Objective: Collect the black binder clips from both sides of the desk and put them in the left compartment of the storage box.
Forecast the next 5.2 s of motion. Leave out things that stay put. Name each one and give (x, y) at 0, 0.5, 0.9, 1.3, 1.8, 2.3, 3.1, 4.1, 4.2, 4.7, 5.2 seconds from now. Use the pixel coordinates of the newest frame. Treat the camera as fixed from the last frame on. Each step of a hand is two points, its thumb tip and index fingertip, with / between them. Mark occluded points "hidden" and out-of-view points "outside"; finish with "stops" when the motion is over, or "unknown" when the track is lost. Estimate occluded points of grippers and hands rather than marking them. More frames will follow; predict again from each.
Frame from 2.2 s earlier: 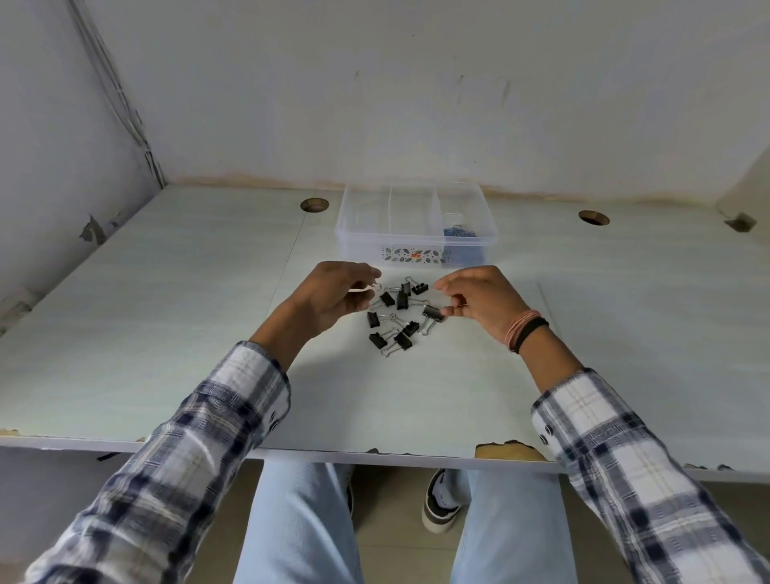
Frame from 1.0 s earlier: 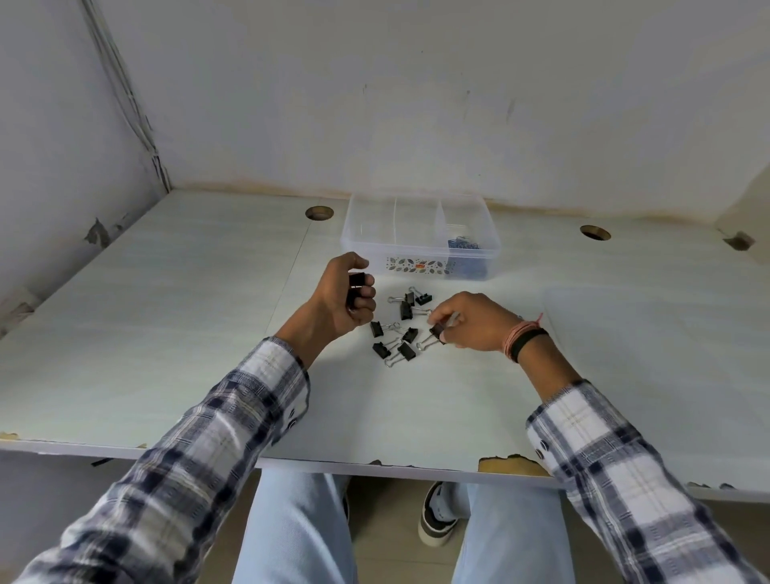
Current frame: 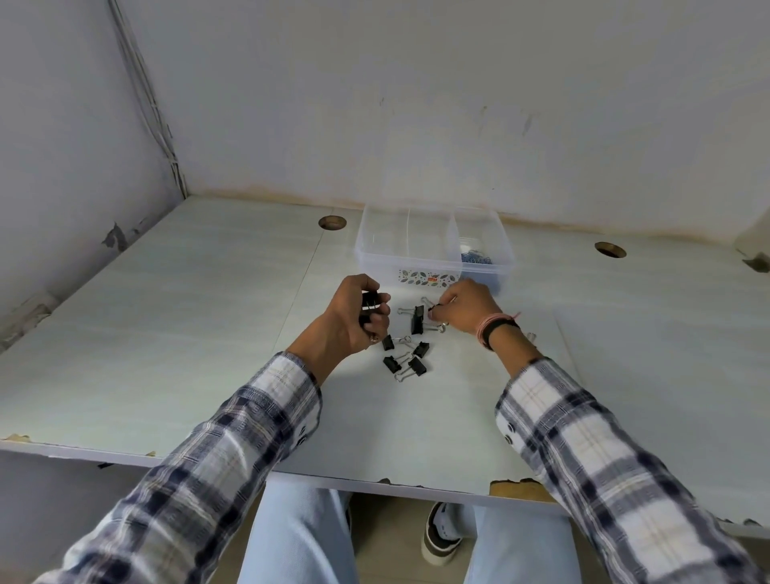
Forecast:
black binder clip: (371, 302) (416, 227) hidden hidden hidden hidden hidden hidden hidden hidden hidden
black binder clip: (468, 279) (477, 247) hidden hidden hidden hidden hidden hidden hidden hidden hidden
black binder clip: (434, 312) (467, 238) hidden hidden hidden hidden hidden hidden hidden hidden hidden
black binder clip: (419, 311) (419, 311) (419, 311) (419, 311) (366, 319) (358, 333) hidden hidden hidden hidden hidden
black binder clip: (416, 325) (416, 325) (416, 325) (416, 325) (414, 316) (459, 315) (446, 325) (459, 220) hidden hidden hidden
black binder clip: (387, 343) (387, 343) (387, 343) (387, 343) (387, 343) (387, 343) (388, 338) (417, 228) hidden hidden hidden
black binder clip: (421, 349) (421, 349) (421, 349) (421, 349) (421, 349) (421, 349) (428, 348) (448, 239) hidden hidden hidden
black binder clip: (392, 364) (392, 364) (392, 364) (392, 364) (392, 364) (392, 364) (392, 364) (392, 364) (392, 364) (387, 364) (394, 347)
black binder clip: hidden hidden (533, 365) (533, 365) (533, 365) (533, 365) (533, 365) (533, 365) (533, 365) (536, 367) (501, 347)
left hand: (381, 294)/(384, 302) (423, 223)/(429, 220) unknown
right hand: (433, 315)/(448, 318) (472, 241)/(461, 237) (458, 225)/(451, 221) (436, 334)/(439, 316) (406, 320)/(429, 332) (431, 331)/(442, 332) (423, 336)/(440, 351) (452, 197)/(446, 213) (455, 207)/(459, 219) (522, 381)/(531, 358) (459, 356)/(473, 350)

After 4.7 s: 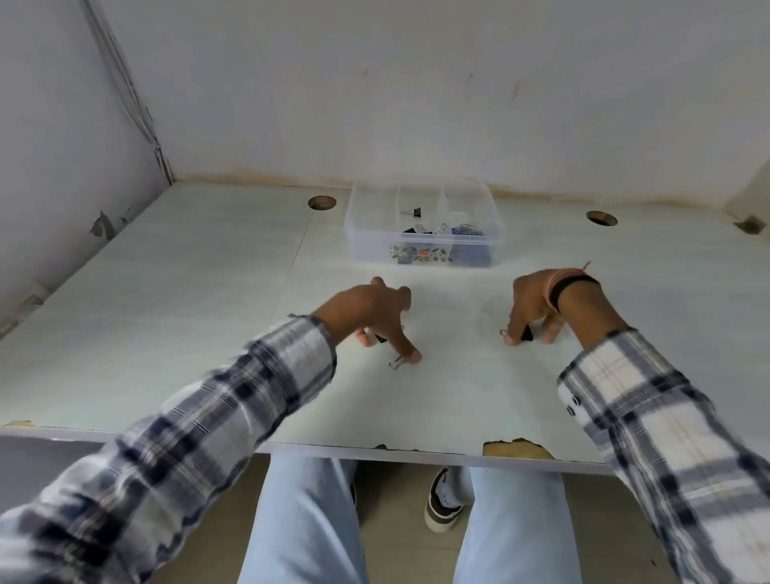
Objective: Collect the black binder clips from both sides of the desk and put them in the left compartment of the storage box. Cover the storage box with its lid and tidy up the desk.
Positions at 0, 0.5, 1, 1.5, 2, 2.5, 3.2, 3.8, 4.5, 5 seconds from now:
clear plastic storage box: (425, 224) (425, 224) (425, 224) (425, 224) (425, 224) (425, 224) (426, 255) (431, 319) stops
translucent plastic lid: (646, 338) (646, 338) (646, 338) (646, 338) (646, 338) (646, 338) (646, 338) (646, 338) (656, 345) (513, 219)
black binder clip: (380, 337) (386, 321) (393, 305) (399, 290) (408, 210) hidden hidden hidden hidden hidden
black binder clip: (403, 355) (406, 347) (405, 341) (410, 275) (413, 210) hidden hidden hidden hidden hidden
black binder clip: (526, 334) (492, 316) (460, 301) (471, 277) (455, 214) hidden hidden hidden hidden hidden
black binder clip: hidden hidden hidden (472, 272) (461, 207) hidden hidden hidden hidden hidden
left hand: (418, 358)/(405, 308) (431, 339)/(414, 320) (404, 329)/(411, 322) (408, 280)/(426, 279) (423, 177)/(416, 190) (358, 198)/(362, 205) (351, 262)/(349, 261) (331, 333)/(334, 329) (360, 298)/(360, 287) (388, 247)/(392, 249)
right hand: (513, 347)/(522, 326) (451, 327)/(465, 320) (456, 305)/(463, 297) (474, 274)/(456, 271) (462, 173)/(451, 198) (516, 207)/(510, 213) (501, 269)/(504, 268) (533, 341)/(517, 356) (583, 360)/(594, 363) (567, 286)/(557, 272)

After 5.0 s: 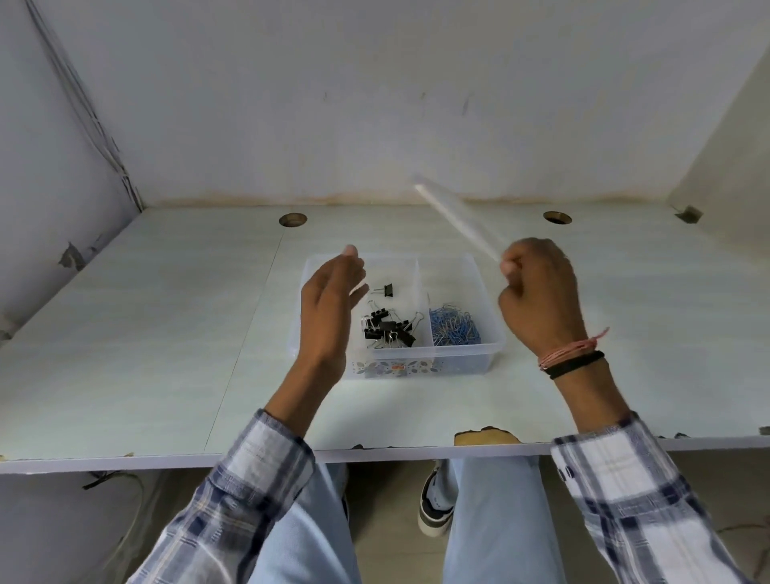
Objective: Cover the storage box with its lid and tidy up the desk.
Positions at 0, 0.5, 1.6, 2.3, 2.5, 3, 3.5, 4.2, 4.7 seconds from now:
translucent plastic lid: (467, 224) (372, 244) (364, 270) (389, 247) (378, 228) (393, 284) (395, 298) stops
left hand: (350, 257)/(356, 259) (276, 271)/(291, 256) (257, 248)/(277, 251) (307, 270)/(326, 275) (315, 277)/(330, 276) (283, 263)/(292, 289) (293, 290)/(280, 311) (314, 234)/(303, 263) (315, 238)/(302, 266)
right hand: (518, 281)/(508, 269) (465, 259)/(480, 245) (461, 262)/(449, 254) (472, 244)/(450, 245) (462, 255)/(455, 237) (483, 236)/(484, 232) (485, 274)/(475, 258) (458, 242)/(461, 267) (461, 243)/(469, 267)

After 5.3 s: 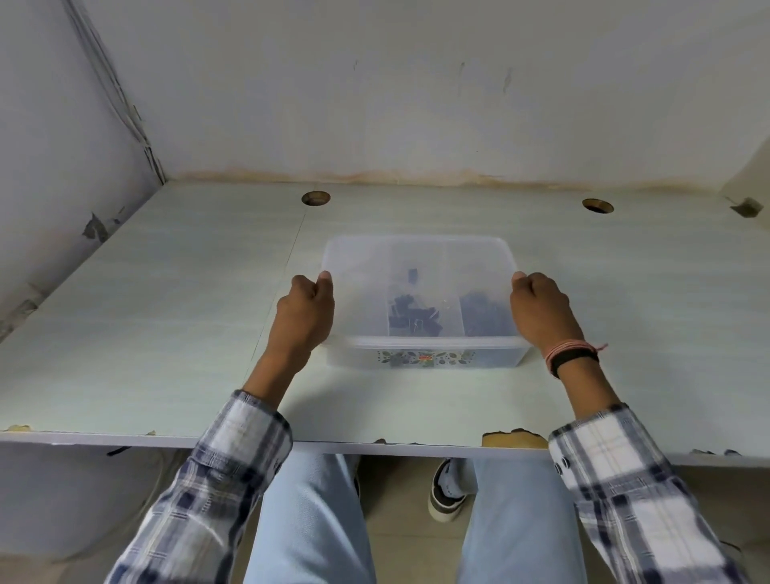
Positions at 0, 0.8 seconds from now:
left hand: (323, 271)/(319, 301) (383, 231)/(363, 235)
right hand: (523, 275)/(517, 299) (476, 227)/(493, 227)

